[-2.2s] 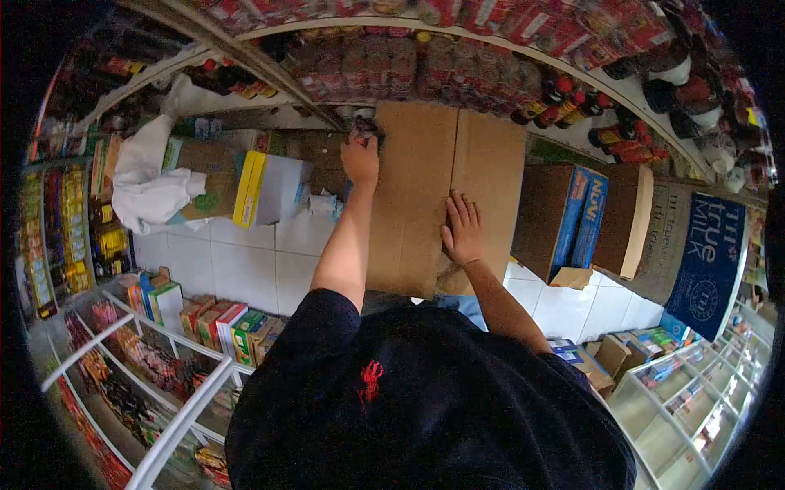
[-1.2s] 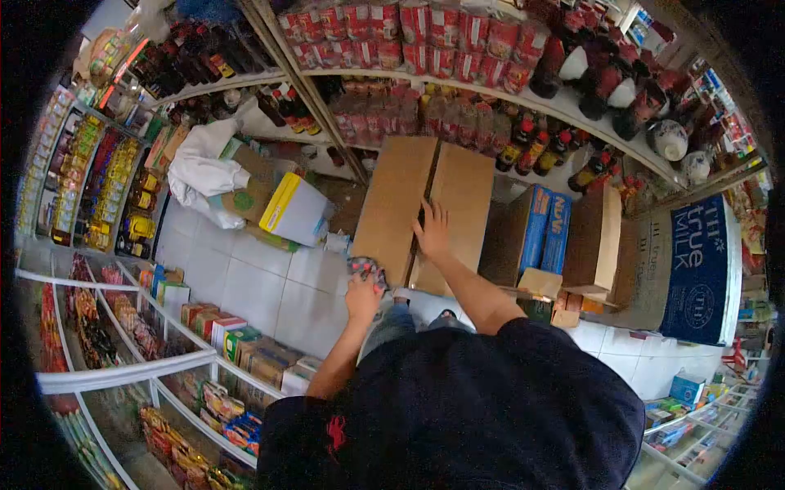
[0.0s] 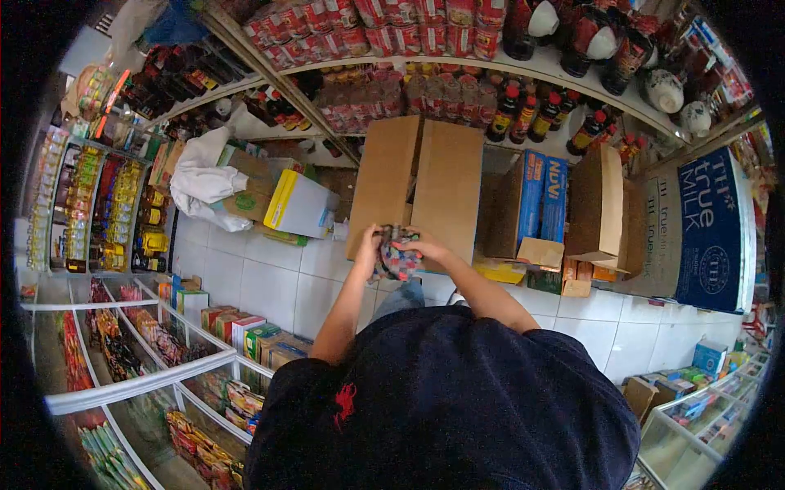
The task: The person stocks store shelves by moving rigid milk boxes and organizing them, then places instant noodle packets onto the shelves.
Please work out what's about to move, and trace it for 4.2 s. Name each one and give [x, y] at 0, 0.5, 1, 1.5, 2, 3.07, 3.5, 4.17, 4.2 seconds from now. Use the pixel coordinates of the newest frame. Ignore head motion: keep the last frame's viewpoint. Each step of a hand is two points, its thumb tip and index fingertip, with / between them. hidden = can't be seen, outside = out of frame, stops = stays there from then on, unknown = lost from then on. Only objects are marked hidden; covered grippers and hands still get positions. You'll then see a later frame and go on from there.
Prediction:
dark patterned cleaning cloth: [396, 252] [467, 239] [491, 180] [478, 144] [475, 176] [466, 257] [414, 275] stops
left hand: [375, 227]/[387, 231] [422, 189]/[408, 157] [429, 179]/[429, 164] [430, 179]/[429, 164] unknown
right hand: [399, 248]/[399, 235] [482, 227]/[469, 222] [508, 171]/[515, 169] [470, 137]/[484, 141] [470, 165]/[479, 172] [466, 249]/[472, 259] [424, 267]/[416, 274] stops

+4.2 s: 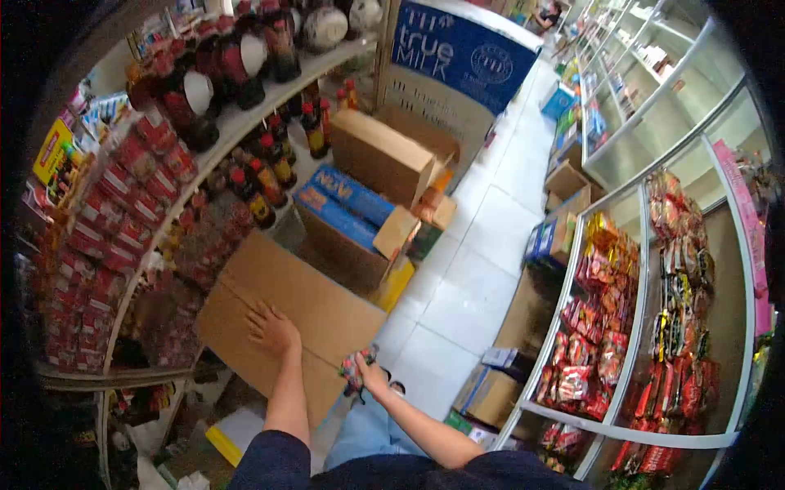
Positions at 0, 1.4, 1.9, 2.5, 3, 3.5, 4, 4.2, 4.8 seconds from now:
dark patterned cleaning cloth: [356, 371] [380, 338] [362, 373] [338, 431] [285, 371] [290, 367] [206, 351] [230, 344] [223, 339]
left hand: [274, 309]/[256, 300] [273, 307]/[255, 298] [272, 307]/[254, 299] [274, 308]/[255, 299] [276, 306]/[257, 298] [300, 393]/[285, 368] [214, 348]/[205, 347] [228, 343]/[222, 341] [223, 342]/[221, 336]
right hand: [356, 353]/[357, 367] [389, 323]/[370, 323] [368, 354]/[350, 357] [342, 408]/[328, 413] [285, 373]/[289, 366] [297, 362]/[291, 351] [283, 382]/[277, 360] [285, 382]/[281, 359] [281, 384]/[274, 357]

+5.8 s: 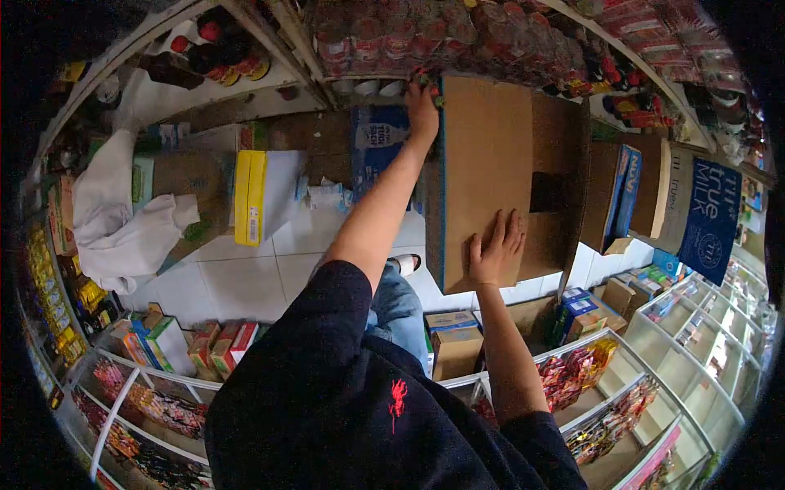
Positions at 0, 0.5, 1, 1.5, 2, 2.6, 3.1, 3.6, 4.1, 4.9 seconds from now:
dark patterned cleaning cloth: [426, 88] [437, 287] [472, 349] [461, 410] outside outside outside outside outside outside
large brown cardboard box with blue sides: [508, 186] outside stops
left hand: [433, 90]/[424, 78] [434, 261]/[439, 266] [501, 337]/[509, 327] [470, 413]/[480, 396] [393, 488]/[395, 477] outside [412, 484]/[414, 489] stops
right hand: [477, 236]/[503, 212] [479, 237]/[507, 214] [523, 279]/[517, 269] [461, 430]/[473, 405] outside outside outside outside outside outside

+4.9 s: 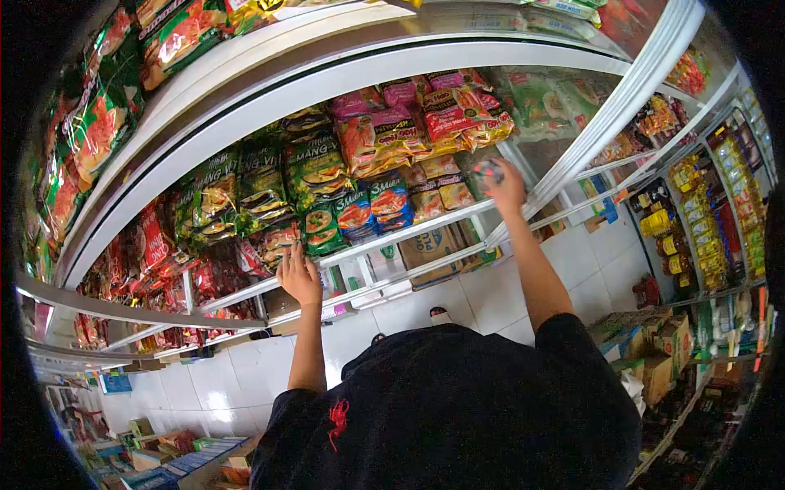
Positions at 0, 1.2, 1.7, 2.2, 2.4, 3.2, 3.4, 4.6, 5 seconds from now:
dark patterned cleaning cloth: [489, 174] [473, 173] [360, 217] [367, 209] [378, 203] [378, 198] [405, 217] [491, 173] [384, 217]
right hand: [483, 178]/[487, 163] [470, 175]/[475, 157] [369, 233]/[358, 208] [373, 222]/[366, 198] [386, 211]/[377, 195] [383, 208]/[377, 191] [414, 223]/[407, 205] [493, 182]/[493, 161] [383, 215]/[377, 195]

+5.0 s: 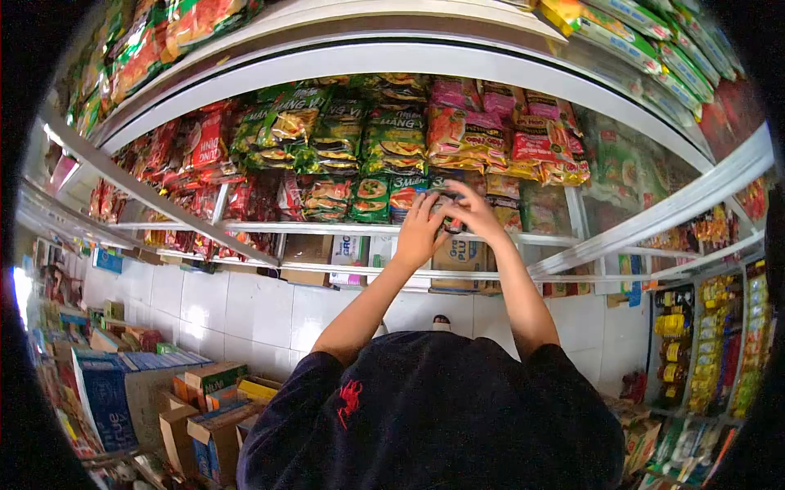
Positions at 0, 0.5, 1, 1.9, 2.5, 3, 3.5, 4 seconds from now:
dark patterned cleaning cloth: [444, 211] [378, 193] [245, 201] [400, 201] [253, 207] [408, 231] [608, 85] [556, 263]
left hand: [447, 235]/[449, 203] [372, 216]/[370, 194] [251, 216]/[240, 200] [418, 224]/[416, 203] [268, 215]/[261, 202] [380, 266]/[386, 217] [298, 147]/[285, 87] [146, 363]/[170, 346]
right hand: [445, 208]/[445, 188] [451, 199]/[455, 195] [454, 197]/[456, 195] [451, 201]/[454, 194] [451, 200]/[457, 195] [394, 274]/[406, 215] [588, 105]/[609, 58] [560, 286]/[549, 257]

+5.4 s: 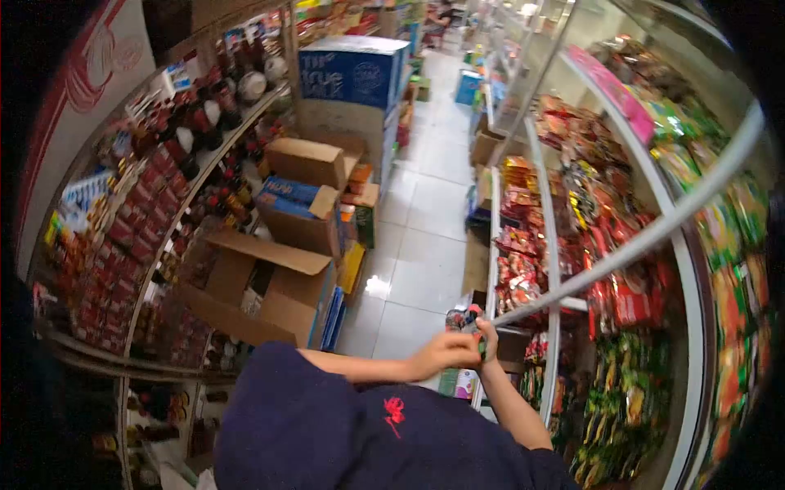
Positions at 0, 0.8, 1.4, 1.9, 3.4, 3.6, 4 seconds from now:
dark patterned cleaning cloth: [465, 326] [448, 153] [432, 101] [413, 58] [405, 54] [406, 76] [406, 49]
left hand: [473, 356]/[470, 362] [438, 136]/[439, 144] [409, 86]/[410, 90] [401, 48]/[400, 48] [399, 45]/[393, 44] stops
right hand: [478, 319]/[470, 316] [456, 142]/[447, 142] [440, 94]/[437, 96] [413, 55]/[416, 53] [404, 60]/[407, 51] [405, 80]/[405, 72] [405, 54]/[407, 47]

